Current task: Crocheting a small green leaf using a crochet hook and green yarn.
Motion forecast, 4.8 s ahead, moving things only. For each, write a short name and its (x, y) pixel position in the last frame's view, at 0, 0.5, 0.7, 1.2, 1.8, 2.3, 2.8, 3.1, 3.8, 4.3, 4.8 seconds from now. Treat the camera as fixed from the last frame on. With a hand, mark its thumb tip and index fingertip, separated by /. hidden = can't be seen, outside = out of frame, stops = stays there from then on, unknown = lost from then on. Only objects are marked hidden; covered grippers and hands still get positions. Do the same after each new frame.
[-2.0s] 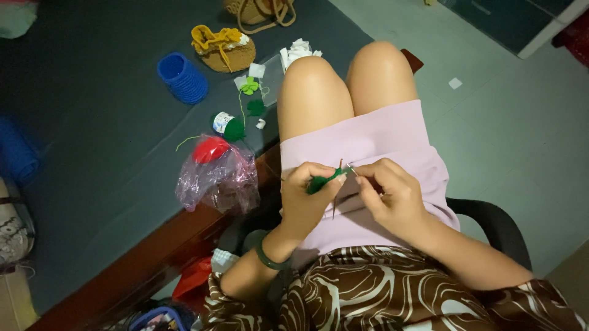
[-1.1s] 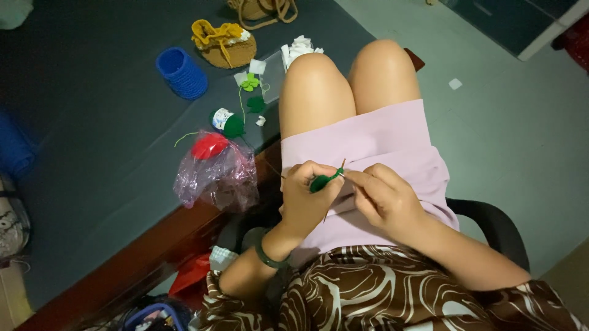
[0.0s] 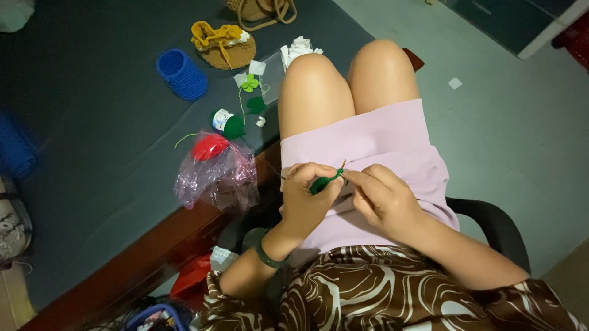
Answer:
dark green crocheted leaf: (322, 183) (323, 183) (323, 184) (321, 184) (320, 183) (313, 174) (312, 177) (312, 175) (313, 179) (311, 176) (303, 168)
copper crochet hook: (337, 182) (337, 182) (336, 182) (335, 189) (340, 180) (331, 189) (329, 176) (328, 184) (334, 178) (330, 179) (319, 179)
thin silver needle: (345, 177) (345, 177) (345, 177) hidden hidden (358, 178) (348, 190) (349, 188) (334, 198) (330, 201) (359, 192)
left hand: (338, 180)/(337, 179) (337, 181)/(338, 178) (337, 180)/(338, 179) (336, 180)/(336, 179) (336, 185)/(335, 182) (336, 174)/(328, 172) (330, 169)/(324, 170) (329, 171)/(323, 172) (335, 177)/(330, 175) (331, 174)/(327, 172) (327, 164)/(319, 164)
right hand: (357, 184)/(348, 178) (358, 184)/(348, 177) (358, 184)/(349, 177) (358, 181)/(348, 176) (358, 180)/(349, 173) (370, 177)/(362, 176) (322, 187)/(330, 185) (332, 183)/(333, 189) (335, 200)/(339, 207) (332, 200)/(332, 203) (369, 192)/(367, 191)

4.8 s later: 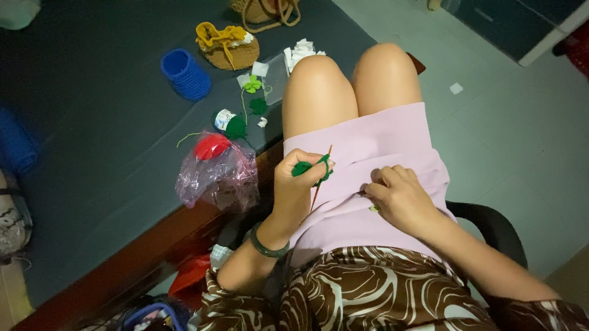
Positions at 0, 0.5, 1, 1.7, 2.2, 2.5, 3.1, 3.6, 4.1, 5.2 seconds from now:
dark green crocheted leaf: (306, 167) (314, 175) (318, 177) (321, 177) (318, 180) (319, 183) (338, 182) (350, 174) (343, 191) (328, 195)
copper crochet hook: (321, 178) (329, 185) (338, 174) (352, 168) (344, 176) (343, 178) (356, 167) (362, 165) (354, 172) (347, 181)
left hand: (330, 164)/(322, 164) (340, 173)/(331, 171) (339, 174)/(336, 171) (336, 174)/(339, 167) (331, 183)/(337, 178) (332, 184)/(337, 178) (345, 182)/(332, 148) (321, 186)/(325, 177) (349, 186)/(343, 156) (336, 184)/(338, 156)
right hand: (370, 193)/(368, 192) (381, 180)/(374, 174) (333, 194)/(333, 166) (354, 180)/(350, 166) (364, 183)/(345, 176) (370, 185)/(348, 180) (370, 178)/(353, 163) (382, 173)/(362, 161) (367, 181)/(351, 166) (371, 189)/(349, 181)

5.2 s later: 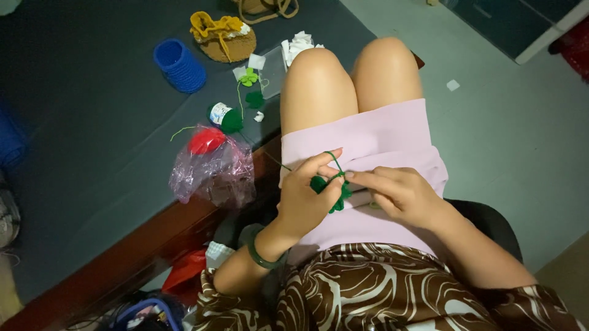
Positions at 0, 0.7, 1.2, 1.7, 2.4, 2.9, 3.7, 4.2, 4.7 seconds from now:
left hand: (338, 180)/(341, 151) (336, 175)/(344, 161) (335, 174)/(346, 164) (340, 171)/(343, 161) (342, 181)/(332, 144) (337, 187)/(334, 148) (340, 190)/(344, 155) (334, 183)/(335, 147) (331, 176)/(339, 168)
right hand: (374, 185)/(352, 177) (370, 187)/(344, 174) (367, 189)/(344, 176) (361, 181)/(347, 172) (359, 180)/(361, 168) (370, 183)/(362, 180) (362, 184)/(346, 172) (371, 189)/(351, 179) (370, 188)/(347, 180)

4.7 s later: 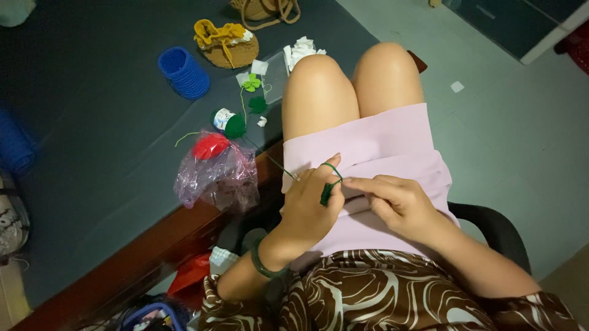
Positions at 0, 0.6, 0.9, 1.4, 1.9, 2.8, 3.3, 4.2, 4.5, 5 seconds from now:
dark green crocheted leaf: (328, 192) (329, 192) (330, 192) (332, 193) (322, 191) (325, 181) (321, 185) (321, 183) (325, 186) (327, 182)
left hand: (331, 180)/(339, 173) (336, 179)/(346, 166) (340, 176)/(339, 174) (344, 186)/(327, 153) (335, 192)/(325, 144) (333, 190)/(327, 150) (331, 189)/(325, 149) (331, 183)/(320, 147) (334, 182)/(321, 150) (342, 186)/(317, 143)
right hand: (371, 193)/(348, 184) (363, 193)/(345, 186) (363, 190)/(346, 182) (361, 185)/(353, 179) (369, 191)/(350, 184) (365, 187)/(350, 174) (371, 190)/(348, 182) (364, 189)/(342, 177) (367, 187)/(346, 177) (358, 182)/(351, 174)

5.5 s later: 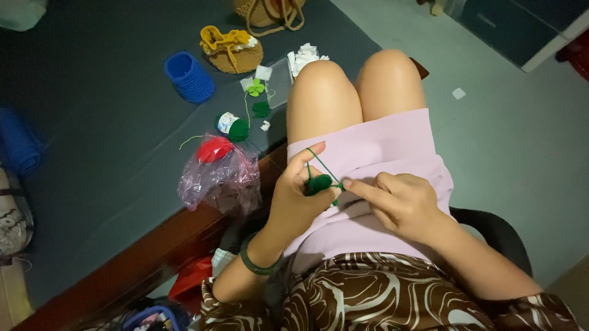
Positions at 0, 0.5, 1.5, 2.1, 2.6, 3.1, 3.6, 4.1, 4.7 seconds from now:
copper crochet hook: (345, 185) (352, 180) (345, 184) (345, 176) (345, 169) (345, 179) (353, 185) (355, 179) (345, 183)
left hand: (335, 194)/(324, 150) (338, 190)/(330, 150) (329, 191)/(326, 153) (328, 182)/(334, 163) (331, 179)/(321, 153) (338, 190)/(320, 144) (333, 187)/(324, 146) (339, 188)/(329, 149) (334, 191)/(326, 151)
right hand: (373, 191)/(350, 183) (363, 191)/(346, 175) (373, 193)/(346, 185) (367, 191)/(349, 181) (360, 179)/(347, 176) (367, 186)/(350, 178) (367, 190)/(347, 183) (366, 187)/(346, 174) (376, 191)/(349, 184)

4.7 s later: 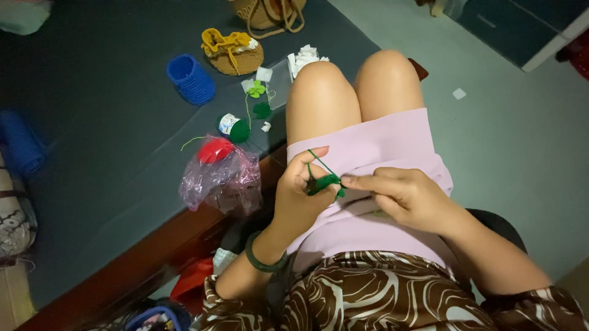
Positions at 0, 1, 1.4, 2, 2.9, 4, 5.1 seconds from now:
copper crochet hook: (345, 182) (343, 171) (346, 168) (347, 182) (359, 180) (351, 189) (345, 191)
left hand: (334, 190)/(326, 150) (327, 176)/(319, 145) (338, 178)/(317, 149) (340, 193)/(327, 147) (344, 191)/(336, 153) (332, 183)/(331, 149) (330, 189)/(332, 154)
right hand: (376, 190)/(349, 183) (361, 184)/(347, 177) (358, 180)/(349, 169) (378, 184)/(351, 178) (365, 182)/(346, 172) (379, 185)/(355, 189) (373, 189)/(351, 191)

